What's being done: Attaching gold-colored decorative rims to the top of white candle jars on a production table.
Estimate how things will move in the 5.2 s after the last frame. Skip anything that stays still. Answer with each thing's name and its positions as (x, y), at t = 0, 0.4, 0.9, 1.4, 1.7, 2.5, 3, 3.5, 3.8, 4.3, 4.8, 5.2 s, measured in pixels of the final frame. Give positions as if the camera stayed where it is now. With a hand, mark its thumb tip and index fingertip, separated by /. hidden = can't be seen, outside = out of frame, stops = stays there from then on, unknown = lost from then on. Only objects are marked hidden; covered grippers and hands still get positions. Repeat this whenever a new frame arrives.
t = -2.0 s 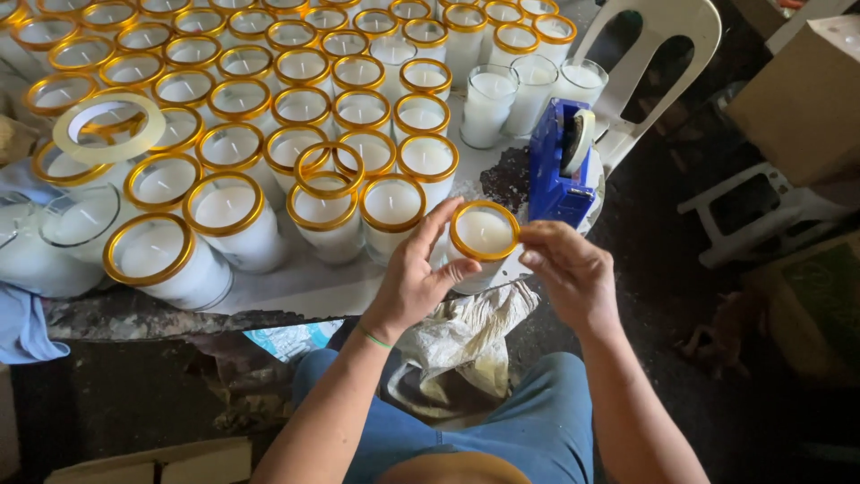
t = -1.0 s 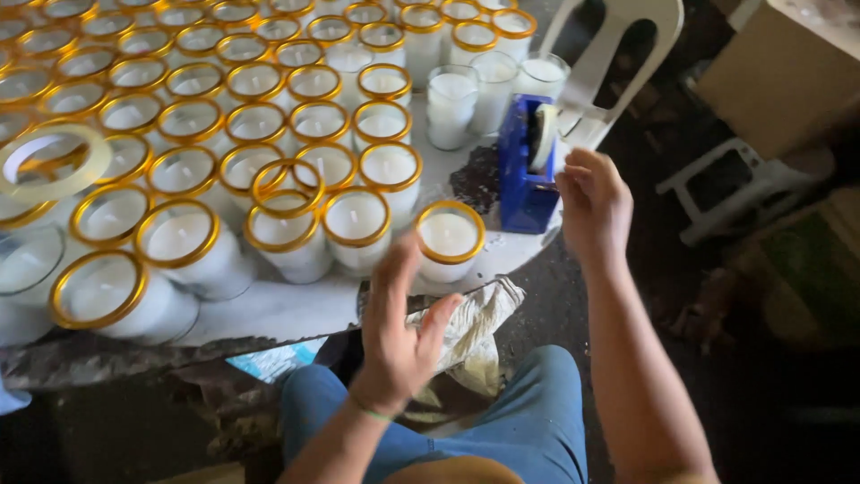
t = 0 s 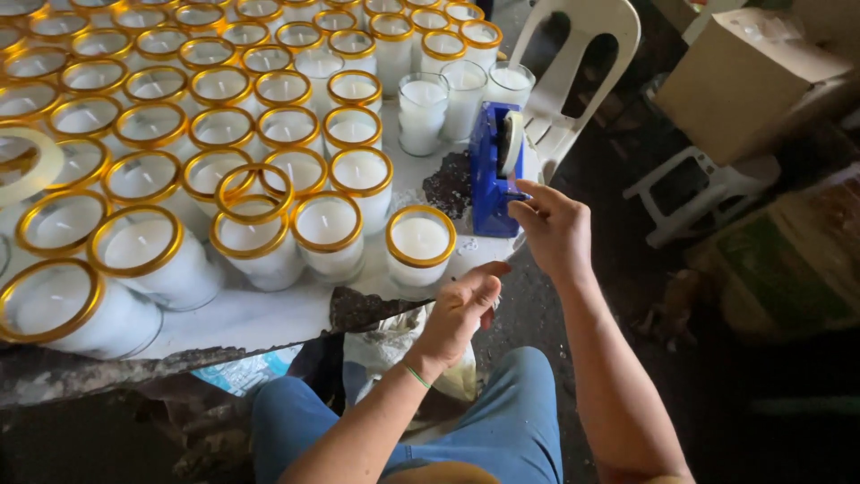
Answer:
white candle jar with gold rim: (419, 247) (419, 247) (419, 247) (419, 247) (419, 247) (421, 239) (417, 241) (418, 253) (416, 261) (410, 264) (408, 266) (404, 261)
left hand: (498, 277)/(512, 267) (494, 280)/(509, 264) (470, 333)/(479, 305) (354, 289)/(363, 289) (368, 250)/(377, 245) (457, 256)/(387, 205) (426, 282)/(391, 198) (440, 290)/(418, 207) (430, 284)/(427, 218) (417, 296)/(437, 223) (456, 298)/(392, 223) (444, 289)/(401, 217)
right hand: (512, 206)/(517, 183) (520, 205)/(508, 184) (499, 297)/(505, 309) (524, 334)/(529, 292) (521, 297)/(516, 279) (516, 255)/(524, 237) (466, 250)/(454, 217) (458, 242)/(456, 230) (438, 278)/(436, 264) (438, 249)/(446, 226) (459, 239)/(448, 222) (441, 240)/(434, 220)

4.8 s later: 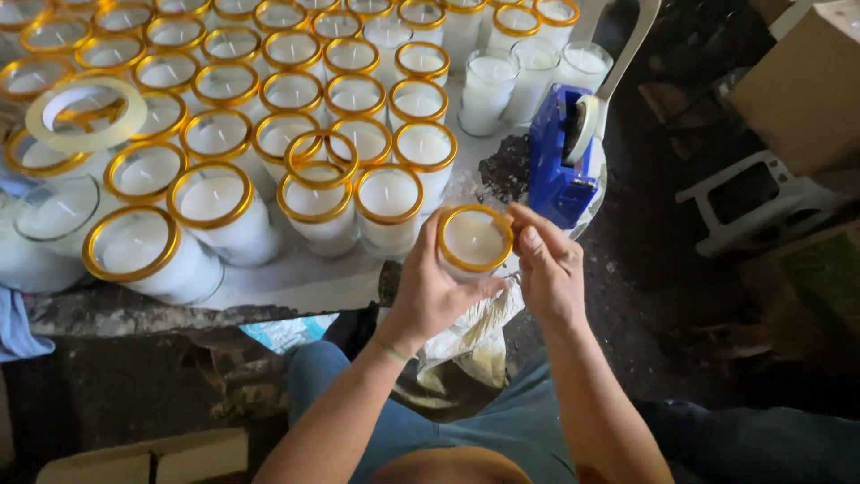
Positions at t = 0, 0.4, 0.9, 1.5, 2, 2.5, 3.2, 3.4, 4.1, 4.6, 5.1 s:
white candle jar with gold rim: (473, 247) (472, 241) (465, 237) (464, 185) (478, 131) stops
white candle in clear glass jar: (488, 91) (488, 91) (488, 91) (488, 91) (488, 91) (490, 79) (516, 196) (481, 219) (459, 226) (458, 260) (440, 313)
gold ring rim: (321, 157) (321, 157) (321, 157) (321, 157) (321, 157) (321, 157) (321, 157) (321, 157) (487, 297) (541, 303) (458, 299)
white candle jar with gold rim: (390, 207) (390, 207) (390, 207) (402, 197) (418, 182) (442, 166) stops
left hand: (516, 285)/(457, 201) (505, 275)/(465, 196) (466, 270)/(432, 248) (437, 243)/(420, 258) (441, 244)/(431, 236) (438, 248)/(434, 243) (459, 212)/(457, 234) (400, 206)/(399, 200) (488, 330)/(483, 324) (466, 280)/(461, 235) (406, 286)/(445, 281)
right hand: (523, 225)/(511, 206) (505, 224)/(499, 202) (485, 268)/(506, 209) (457, 217)/(490, 172) (508, 155)/(506, 113) (499, 93)/(510, 81) (551, 213)/(560, 206) (497, 240)/(510, 230) (523, 311)/(509, 277) (562, 319)/(565, 297) (481, 309)/(483, 259)

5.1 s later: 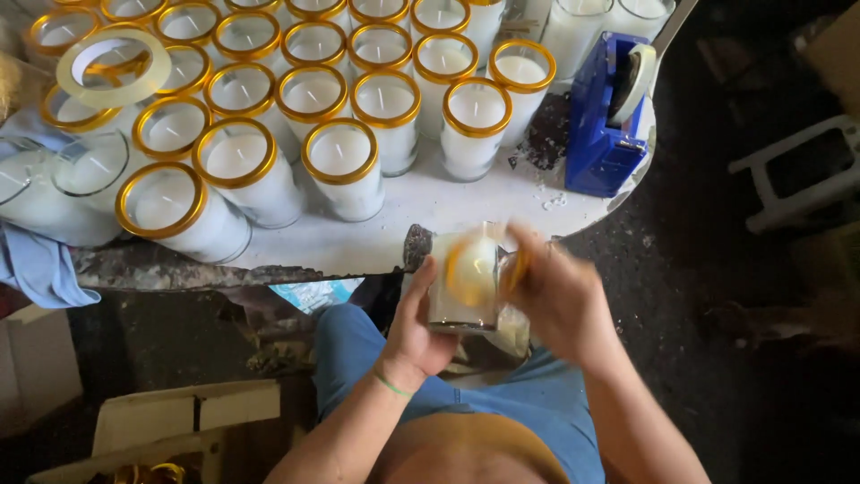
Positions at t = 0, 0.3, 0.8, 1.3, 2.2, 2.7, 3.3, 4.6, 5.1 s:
white candle in clear glass jar: (465, 282) (461, 279) (461, 276) (455, 275) (437, 270) (438, 266) (461, 278) (501, 200) (503, 200)
gold ring rim: (484, 269) (476, 250) (560, 180) (524, 209) (519, 188) (499, 200) (538, 194) (519, 184) (509, 188)
left hand: (430, 254)/(471, 250) (425, 252)/(468, 253) (424, 245)/(466, 254) (415, 255)/(464, 261) (397, 255)/(462, 258) (396, 247)/(458, 250) (429, 253)/(463, 250) (527, 232)/(474, 146) (522, 233)/(495, 157)
right hand: (507, 280)/(512, 228) (494, 286)/(502, 215) (552, 212)/(608, 155) (523, 240)/(558, 185) (502, 216)/(544, 162) (506, 218)/(519, 211) (530, 220)/(562, 165) (543, 162)/(536, 143) (533, 169)/(525, 152)

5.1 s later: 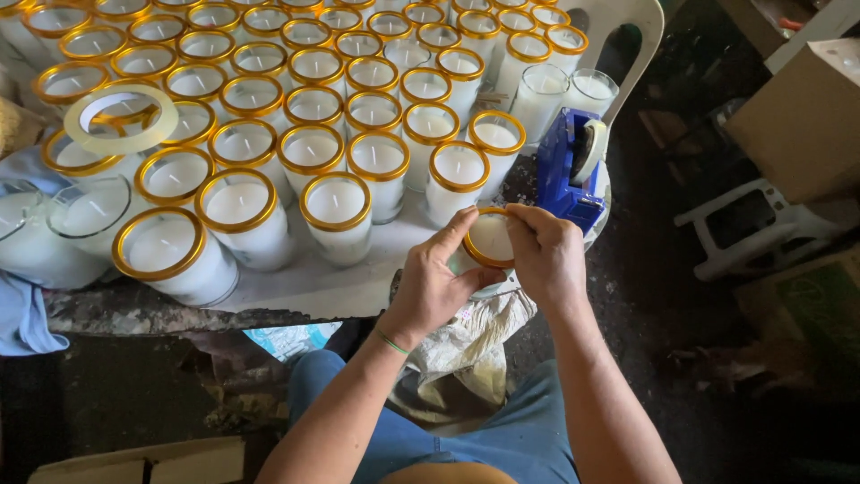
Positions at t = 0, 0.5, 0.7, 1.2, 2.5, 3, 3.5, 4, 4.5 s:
left hand: (505, 277)/(479, 210) (502, 275)/(481, 202) (499, 274)/(481, 200) (580, 328)/(573, 324) (565, 305)/(557, 281) (439, 247)/(447, 248) (486, 229)/(464, 190) (527, 259)/(494, 189) (505, 264)/(482, 193)
right hand: (512, 220)/(504, 206) (516, 261)/(527, 215) (516, 260)/(529, 213) (602, 184)/(625, 164) (570, 299)/(574, 256) (596, 322)/(612, 288) (588, 296)/(592, 271) (584, 283)/(598, 262) (534, 232)/(515, 221)

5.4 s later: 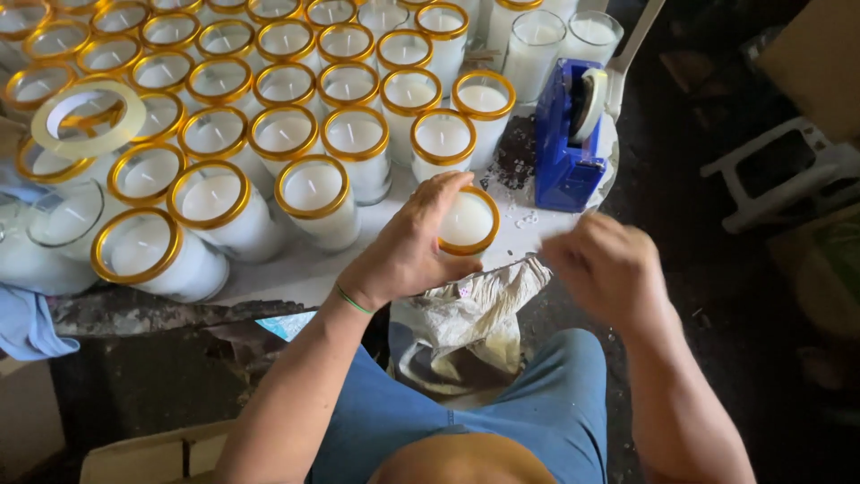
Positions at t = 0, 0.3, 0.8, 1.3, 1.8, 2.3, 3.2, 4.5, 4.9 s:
left hand: (486, 271)/(474, 175) (459, 262)/(487, 178) (485, 275)/(481, 182) (498, 261)/(474, 184) (471, 269)/(476, 182) (469, 288)/(446, 185) (534, 334)/(518, 277) (541, 293)/(540, 258) (449, 257)/(460, 265)
right hand: (549, 241)/(562, 257) (503, 224)/(489, 209) (529, 260)/(533, 262) (491, 251)/(492, 235) (495, 214)/(513, 211) (504, 205)/(494, 191) (583, 147)/(603, 118) (584, 233)/(587, 192) (532, 292)/(521, 261)

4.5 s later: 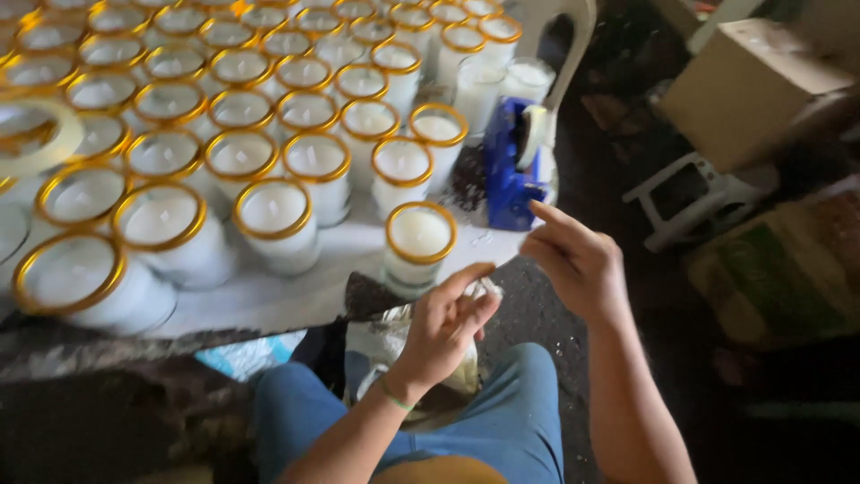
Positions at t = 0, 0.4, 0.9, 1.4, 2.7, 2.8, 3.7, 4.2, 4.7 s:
white candle in clear glass jar: (418, 247) (418, 247) (415, 244) (423, 236) (405, 243) (405, 248) (392, 250) (368, 214) (367, 203)
gold ring rim: (421, 231) (421, 231) (421, 227) (425, 226) (407, 231) (404, 238) (394, 235) (370, 200) (367, 187)
left hand: (496, 298)/(493, 268) (412, 266)/(422, 274) (377, 210)/(386, 206) (450, 256)/(434, 245) (420, 284)/(380, 195) (433, 282)/(379, 205) (369, 278)/(338, 215) (355, 268)/(326, 262) (357, 248)/(332, 252)
right hand: (529, 244)/(531, 207) (489, 295)/(478, 266) (510, 309)/(511, 297) (485, 339)/(507, 306) (441, 243)/(433, 232) (425, 266)/(421, 251) (428, 251)/(429, 225) (377, 256)/(394, 221) (388, 238)/(393, 201)

